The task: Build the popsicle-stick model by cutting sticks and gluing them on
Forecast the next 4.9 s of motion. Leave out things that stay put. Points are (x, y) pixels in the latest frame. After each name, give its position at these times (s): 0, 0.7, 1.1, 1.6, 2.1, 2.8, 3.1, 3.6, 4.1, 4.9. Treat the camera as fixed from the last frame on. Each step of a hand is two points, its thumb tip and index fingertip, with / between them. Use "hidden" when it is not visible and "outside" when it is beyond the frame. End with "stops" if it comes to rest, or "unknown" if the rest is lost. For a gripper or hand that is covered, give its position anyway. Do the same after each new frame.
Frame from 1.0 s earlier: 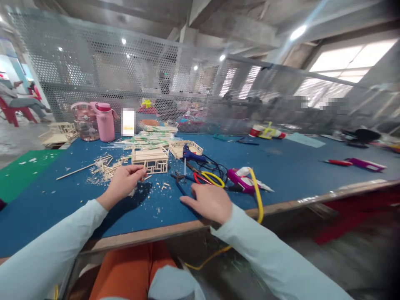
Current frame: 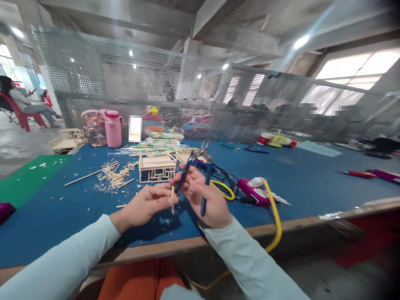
blue-handled cutting pliers: (198, 167) (175, 184) (175, 186) (173, 189) (199, 174) (205, 198) stops
red and yellow scissors: (219, 188) (219, 188) (219, 188) (219, 188) (213, 186) (209, 184) (229, 189) (191, 197) (188, 196) (194, 198)
short wooden stick: (173, 198) (159, 182) (160, 185) (158, 180) (155, 177) (159, 181) (151, 173) (164, 164) (167, 166) (172, 170)
left hand: (178, 197)/(177, 204) (166, 183)/(164, 192) (170, 186)/(166, 195) (163, 179)/(154, 198) (159, 177)/(151, 191) (166, 182)/(160, 184) (160, 174)/(155, 178) (165, 163)/(157, 165) (167, 168)/(160, 167) (170, 172)/(162, 171)
right hand: (186, 182)/(175, 165) (192, 201)/(177, 182) (190, 202)/(174, 187) (185, 203)/(175, 184) (197, 195)/(187, 188) (214, 193)/(206, 178) (237, 197)/(224, 183) (180, 196)/(168, 195) (176, 196)/(165, 190) (176, 197)/(164, 192)

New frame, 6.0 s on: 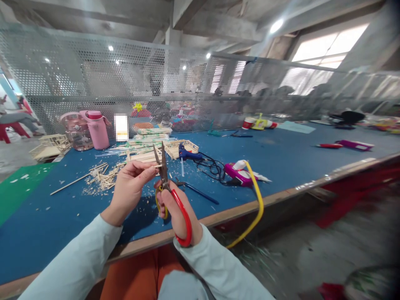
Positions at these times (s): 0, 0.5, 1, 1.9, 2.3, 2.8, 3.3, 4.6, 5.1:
short wooden stick: (157, 167) (155, 164) (150, 162) (153, 170) stops
left hand: (156, 168)/(149, 168) (151, 162)/(143, 163) (152, 162)/(154, 165) (149, 171)/(147, 181) (150, 172)/(148, 182) (152, 174)/(147, 183) (152, 173)/(147, 181) (153, 170)/(154, 180) (154, 172)/(154, 179)
right hand: (164, 190)/(153, 188) (167, 186)/(162, 186) unknown

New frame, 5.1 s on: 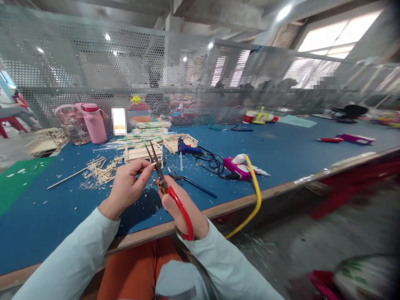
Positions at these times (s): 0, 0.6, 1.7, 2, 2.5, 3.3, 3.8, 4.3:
red and yellow scissors: (164, 185) (165, 187) (222, 183) (215, 177) (212, 174) (211, 171) stops
short wooden stick: (153, 164) (154, 166) (127, 161) (130, 167) (132, 167) hidden hidden (133, 163)
left hand: (152, 166)/(152, 173) (154, 167)/(154, 174) (127, 161)/(127, 162) (131, 167)/(131, 168) (133, 166)/(132, 168) (132, 167)/(133, 173) (133, 169)/(133, 172) (134, 165)/(136, 164)
right hand: (160, 196)/(154, 189) (169, 195)/(156, 190) (223, 189)/(220, 181) (215, 179)/(213, 175) (214, 175)/(212, 175) (189, 181)/(186, 181) (188, 146)/(184, 139) (135, 161)/(132, 161)

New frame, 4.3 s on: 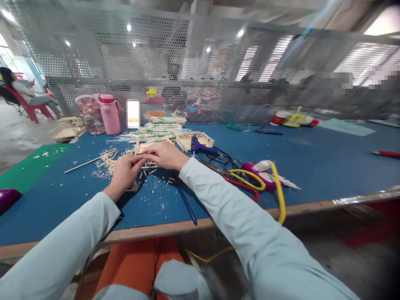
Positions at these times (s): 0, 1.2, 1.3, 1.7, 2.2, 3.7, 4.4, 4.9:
red and yellow scissors: (231, 178) (231, 178) (231, 178) (231, 178) (231, 178) (231, 178) (231, 178) (220, 172)
left hand: (144, 160)/(147, 159) (134, 164)/(133, 155) (137, 164)/(137, 160) (143, 165)/(143, 165) (145, 164)/(143, 167) (144, 164)/(142, 166) (143, 164)/(143, 165) (152, 159)/(152, 167)
right hand: (146, 156)/(143, 156) (143, 162)/(142, 163) (143, 162)/(142, 163) (142, 162)/(142, 165) (164, 140)/(162, 145) (152, 166)/(144, 159) (152, 166)/(144, 159) (221, 174)/(220, 171)

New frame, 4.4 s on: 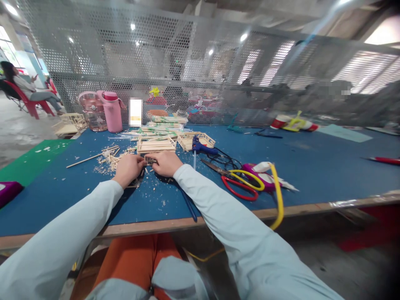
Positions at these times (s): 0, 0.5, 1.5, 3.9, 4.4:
red and yellow scissors: (226, 174) (221, 171) (203, 162) (175, 177) (176, 177)
short wooden stick: hidden (152, 153) (163, 137) (169, 150) (172, 153)
left hand: (144, 161)/(144, 162) (154, 156)/(154, 164) (171, 135)/(164, 140) (168, 152)/(162, 151) (170, 155)/(165, 154)
right hand: (153, 164)/(145, 156) (221, 174)/(220, 171) (200, 162)/(192, 161) (178, 184)/(161, 172) (179, 186)/(163, 168)

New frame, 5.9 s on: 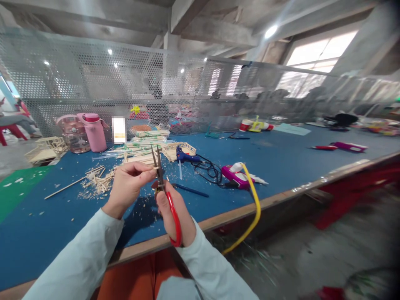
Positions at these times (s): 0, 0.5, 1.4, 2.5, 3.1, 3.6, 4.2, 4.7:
red and yellow scissors: (162, 187) (174, 183) (210, 192) stops
short wooden stick: (155, 168) (150, 164) (116, 165) (124, 168) (118, 167) (122, 160) (125, 164) (131, 168)
blue hot glue gun: (185, 156) (185, 156) (184, 156) (153, 170) (154, 169) (154, 169) (153, 169) (160, 161)
left hand: (154, 170)/(150, 170) (150, 165)/(143, 168) (116, 162)/(118, 168) (130, 173)/(123, 173) (116, 163)/(120, 167) (124, 163)/(125, 160) (126, 165)/(124, 168) (129, 168)/(130, 171)
right hand: (156, 191)/(150, 186) (170, 185)/(172, 181) (190, 161)/(187, 155) (154, 176)/(150, 173) (155, 174)/(151, 169) (155, 174)/(153, 170) (155, 174)/(152, 169) (160, 166)/(157, 166)

